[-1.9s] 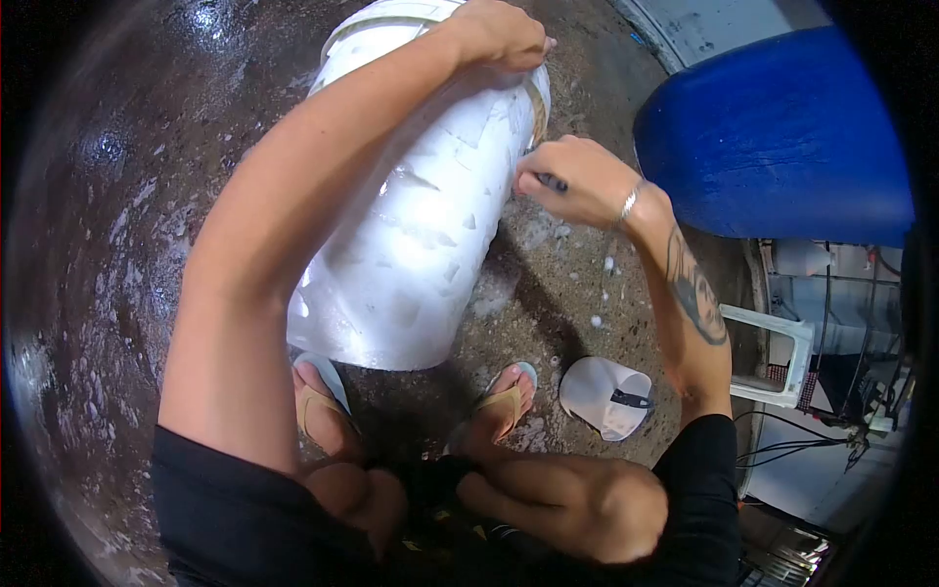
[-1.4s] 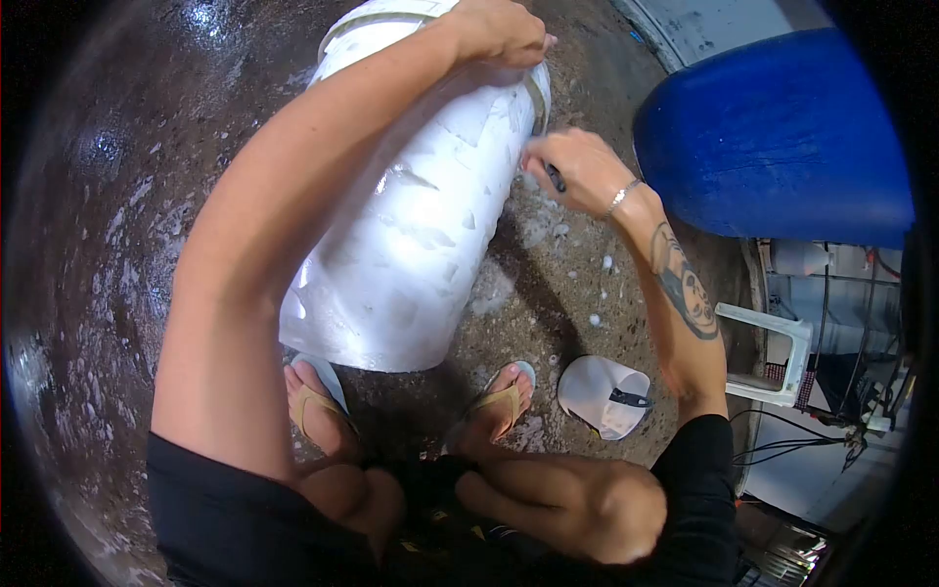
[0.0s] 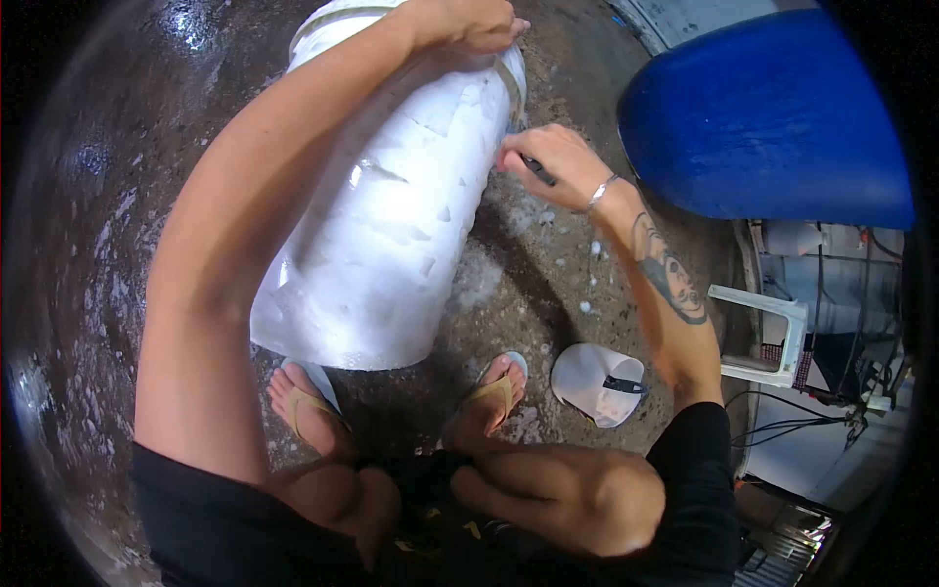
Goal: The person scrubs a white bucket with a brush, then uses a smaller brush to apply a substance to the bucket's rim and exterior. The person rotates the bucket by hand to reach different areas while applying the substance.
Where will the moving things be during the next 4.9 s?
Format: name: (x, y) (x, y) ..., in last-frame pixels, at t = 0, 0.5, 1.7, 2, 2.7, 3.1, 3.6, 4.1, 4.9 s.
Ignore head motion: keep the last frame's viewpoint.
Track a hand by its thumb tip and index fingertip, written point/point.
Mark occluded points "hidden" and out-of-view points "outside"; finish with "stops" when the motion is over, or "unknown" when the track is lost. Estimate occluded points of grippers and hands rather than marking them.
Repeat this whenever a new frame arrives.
large white bucket: (389, 198) (322, 171) (384, 189) (420, 174) (365, 175) (377, 195) (389, 202) (389, 204) (384, 213)
small black and blue brush: (525, 157) (611, 293) hidden hidden (694, 354) (480, 89) (442, 135) (408, 80) (402, 170)
left hand: (520, 24)/(473, 31) outside (474, 94)/(497, 42) (539, 102)/(548, 51) outside/(456, 0) (527, 40)/(505, 32) (529, 48)/(516, 43) (528, 57)/(517, 47) (520, 51)/(514, 47)
right hand: (512, 146)/(513, 150) (575, 381)/(573, 372) (572, 485)/(562, 464) (561, 481)/(542, 462) (680, 348)/(669, 356) (471, 81)/(472, 88) (419, 124)/(430, 115) (429, 94)/(433, 88) (410, 197)/(424, 194)

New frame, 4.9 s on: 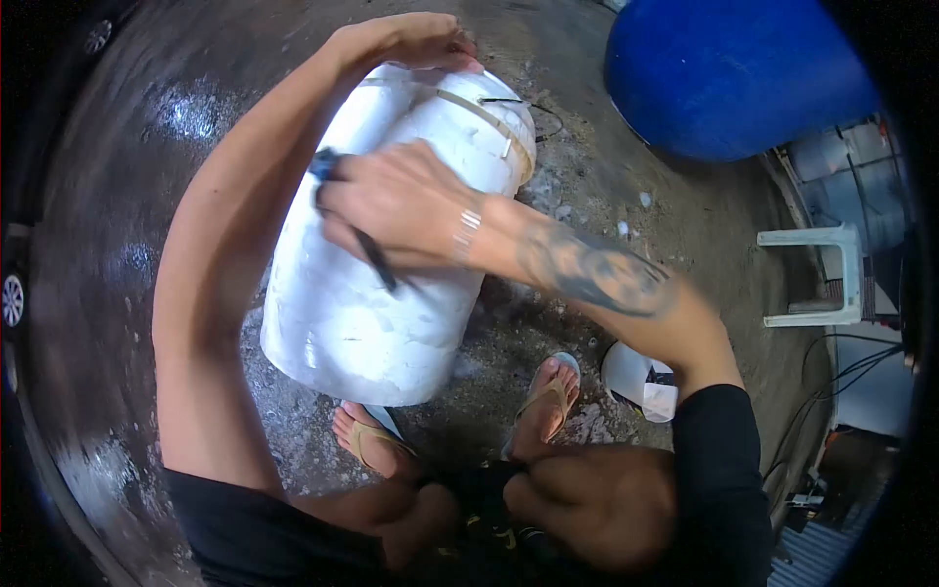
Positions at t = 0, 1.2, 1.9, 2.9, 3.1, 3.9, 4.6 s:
large white bucket: (390, 252) (432, 243) (442, 245) (437, 247) (438, 246) (438, 252) (410, 249)
small black and blue brush: (352, 223) (493, 183) (495, 187) (523, 204) (531, 208) (538, 212) (529, 213)
left hand: (458, 68)/(455, 64) (520, 93)/(505, 81) (541, 100)/(530, 88) (522, 90)/(511, 77) (519, 91)/(512, 78) (525, 93)/(516, 79) (471, 69)/(465, 68)
right hand: (364, 243)/(379, 235) (466, 173)/(483, 167) (482, 182)/(491, 178) (492, 186)/(498, 185) (507, 182)/(509, 182) (518, 191)/(536, 196) (496, 213)/(494, 209)

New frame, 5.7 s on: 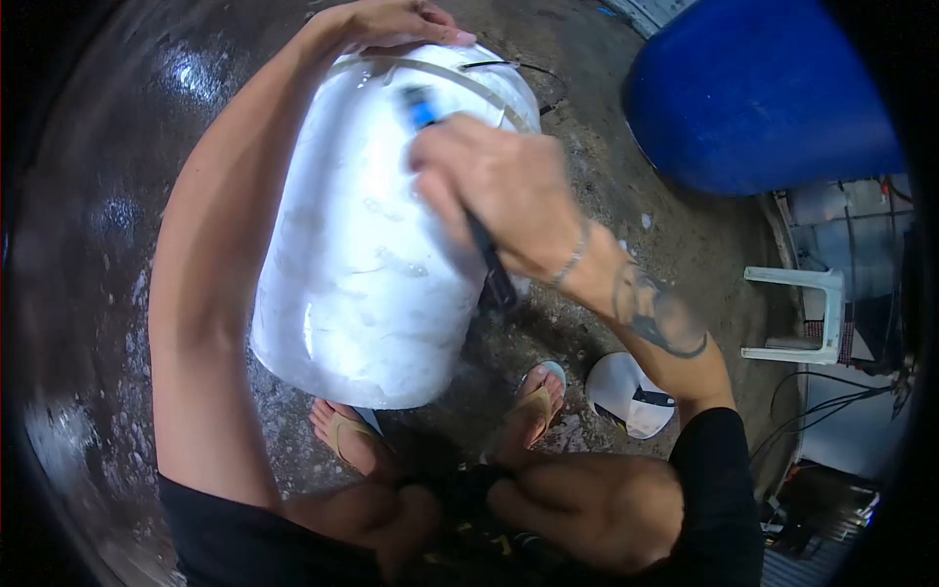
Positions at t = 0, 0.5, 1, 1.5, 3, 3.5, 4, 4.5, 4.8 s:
large white bucket: (384, 227) (380, 223) (365, 216) (358, 217) (417, 237) (417, 238) (406, 234) (395, 228) (355, 220)
small black and blue brush: (458, 195) (431, 172) (511, 161) (445, 204) (570, 171) (580, 182) (565, 172) (534, 204) (634, 269)
left hand: (452, 41)/(443, 52) (425, 34)/(406, 42) (382, 26)/(365, 43) (361, 28)/(341, 45) (477, 52)/(442, 56) (472, 46)/(430, 53) (449, 42)/(419, 54) (410, 34)/(388, 50) (337, 21)/(326, 26)
right hand: (426, 169)/(431, 166) (419, 145)/(403, 154) (470, 130)/(448, 141) (418, 172)/(413, 174) (551, 161)/(548, 177) (550, 170)/(544, 188) (537, 167)/(537, 189) (520, 201)/(522, 223) (609, 248)/(601, 249)

